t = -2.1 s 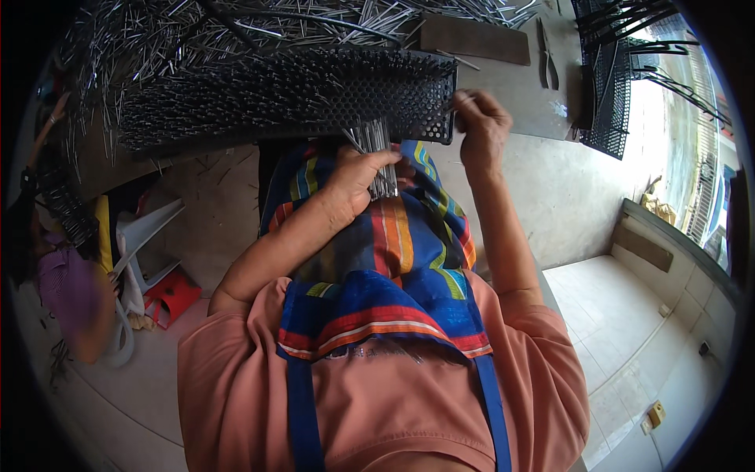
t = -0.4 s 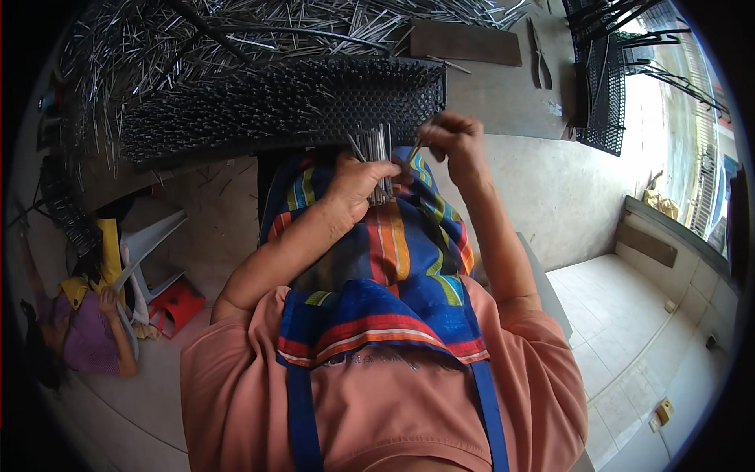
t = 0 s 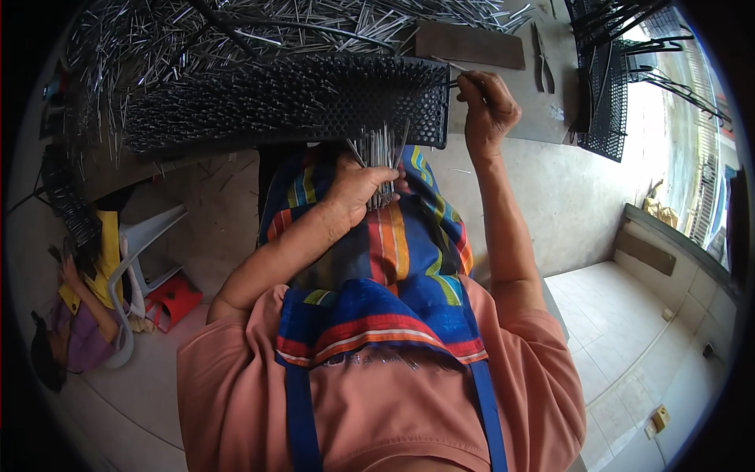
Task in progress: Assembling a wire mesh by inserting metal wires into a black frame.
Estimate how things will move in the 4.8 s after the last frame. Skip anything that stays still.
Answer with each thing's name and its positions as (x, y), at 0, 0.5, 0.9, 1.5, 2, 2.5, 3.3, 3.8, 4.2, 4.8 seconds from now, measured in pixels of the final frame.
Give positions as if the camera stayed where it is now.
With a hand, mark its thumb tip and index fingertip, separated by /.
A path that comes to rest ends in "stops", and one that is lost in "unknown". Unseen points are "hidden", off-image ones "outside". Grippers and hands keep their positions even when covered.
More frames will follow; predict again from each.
bundle of thin metal wires: (381, 163) (379, 159) (375, 156) (358, 165) (352, 161) (357, 160) (354, 163) (359, 166) stops
left hand: (399, 171)/(398, 161) (395, 170)/(396, 162) (392, 166)/(395, 155) (377, 168)/(380, 157) (371, 164)/(371, 155) (374, 167)/(376, 152) (374, 167)/(377, 153) (380, 169)/(381, 156) stops
right hand: (465, 80)/(466, 76) (451, 84)/(453, 78) (440, 91)/(442, 87) (401, 81)/(402, 80) (371, 76)/(374, 69) (381, 73)/(381, 67) (375, 137)/(381, 139) (416, 80)/(417, 77) (401, 78)/(404, 73) (389, 75)/(390, 68)

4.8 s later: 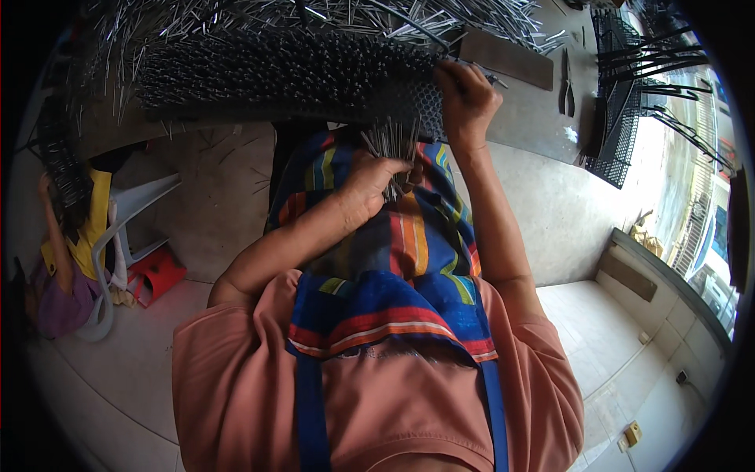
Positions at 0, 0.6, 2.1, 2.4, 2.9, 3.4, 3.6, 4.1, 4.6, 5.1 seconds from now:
left hand: (413, 163)/(415, 150) (422, 162)/(424, 149) (427, 160)/(431, 148) (419, 160)/(421, 148) (421, 160)/(424, 150) (420, 158)/(424, 149) (424, 157)/(425, 147) (407, 159)/(408, 145) stops
right hand: (442, 73)/(445, 66) (427, 127)/(430, 129) (432, 133)/(433, 133) (478, 105)/(481, 108) (471, 88)/(477, 86) (462, 86)/(467, 80) (451, 108)/(457, 105) (436, 70)/(440, 68) (414, 81)/(416, 75) (408, 79)/(417, 75)

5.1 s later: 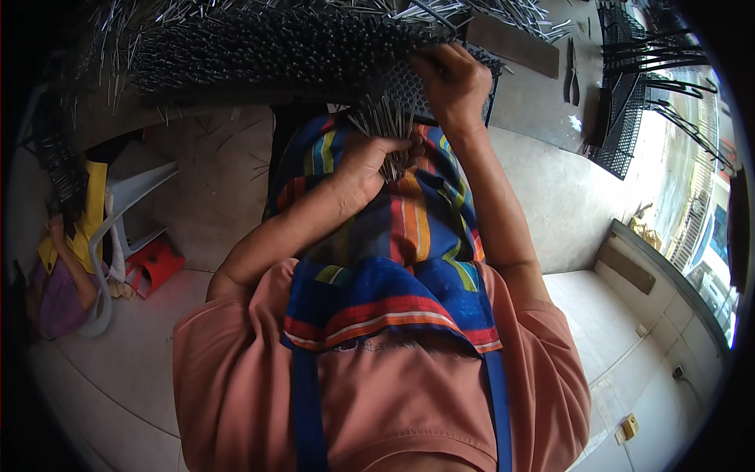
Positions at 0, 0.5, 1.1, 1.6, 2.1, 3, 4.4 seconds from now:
right hand: (414, 60)/(423, 55) (471, 71)/(473, 70) (449, 60)/(456, 56) (438, 57)/(443, 52) (435, 61)/(439, 54) (432, 77)/(418, 40) (444, 63)/(448, 56)

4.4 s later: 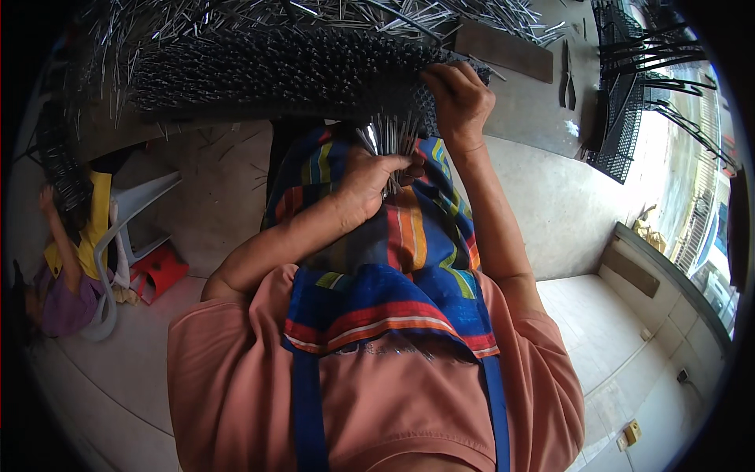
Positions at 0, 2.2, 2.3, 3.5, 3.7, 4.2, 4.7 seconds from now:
bundle of thin metal wires: (389, 150) (425, 138) (421, 137) (417, 146) (417, 144) (402, 144) (402, 143)
left hand: (411, 159)/(413, 144) (444, 150)/(447, 137) (443, 150)/(445, 137) (433, 156)/(436, 150) (436, 152)/(439, 144) (422, 150)/(424, 139) (422, 148)/(425, 139)
right hand: (430, 75)/(434, 68) (454, 128)/(455, 130) (459, 125)/(459, 128) (488, 92)/(493, 85) (483, 96)/(487, 87) (485, 99)/(482, 100) (465, 83)/(468, 79)

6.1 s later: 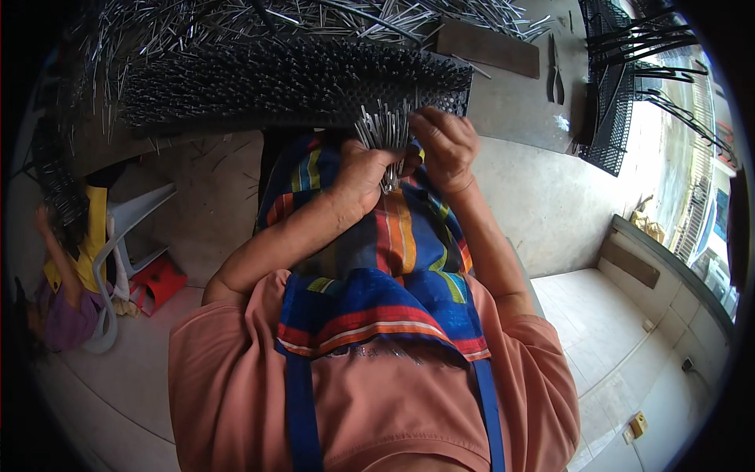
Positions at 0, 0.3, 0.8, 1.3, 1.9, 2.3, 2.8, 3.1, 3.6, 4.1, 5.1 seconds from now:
bundle of thin metal wires: (386, 145) (386, 146) (387, 148) (392, 151) (387, 161) (386, 153) (386, 147) (390, 141) (393, 143) (395, 145) (381, 150)
left hand: (409, 151)/(409, 138) (408, 152)/(406, 138) (407, 155)/(412, 144) (414, 161)/(416, 145) (404, 173)/(411, 164) (402, 163)/(406, 150) (404, 157)/(411, 148) (410, 149)/(415, 145) (412, 148)/(414, 143) (413, 151)/(416, 148) (400, 153)/(407, 152)
right hand: (419, 129)/(416, 116) (419, 127)/(417, 113) (430, 77)/(432, 68) (419, 128)/(424, 135) (453, 85)/(461, 81) (453, 89)/(458, 83) (446, 87)/(452, 81) (441, 86)/(445, 82) (486, 101)/(487, 101) (468, 89)/(475, 87) (482, 111)/(480, 107)

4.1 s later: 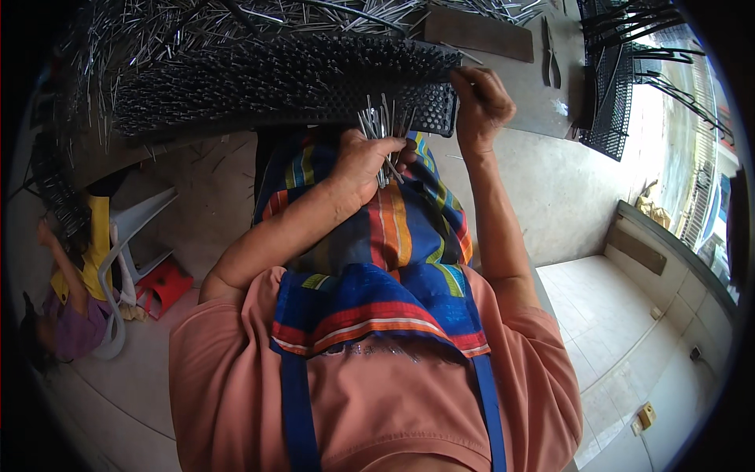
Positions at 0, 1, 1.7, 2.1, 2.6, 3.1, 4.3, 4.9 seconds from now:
bundle of thin metal wires: (385, 137) (371, 143) (373, 153) (372, 146) (353, 146) (345, 148) (350, 145) (359, 146)
left hand: (403, 141)/(406, 138) (390, 145)/(397, 143) (386, 157)/(396, 144) (391, 152)/(397, 139) (373, 145)/(379, 139) (367, 147)/(372, 133) (368, 142)/(375, 133) (374, 142)/(379, 132)
right hand: (457, 75)/(463, 73) (472, 97)/(470, 93) (463, 82)/(467, 76) (444, 100)/(446, 98) (409, 100)/(410, 104) (381, 68)/(383, 64) (405, 66)/(410, 62) (392, 74)/(397, 68)

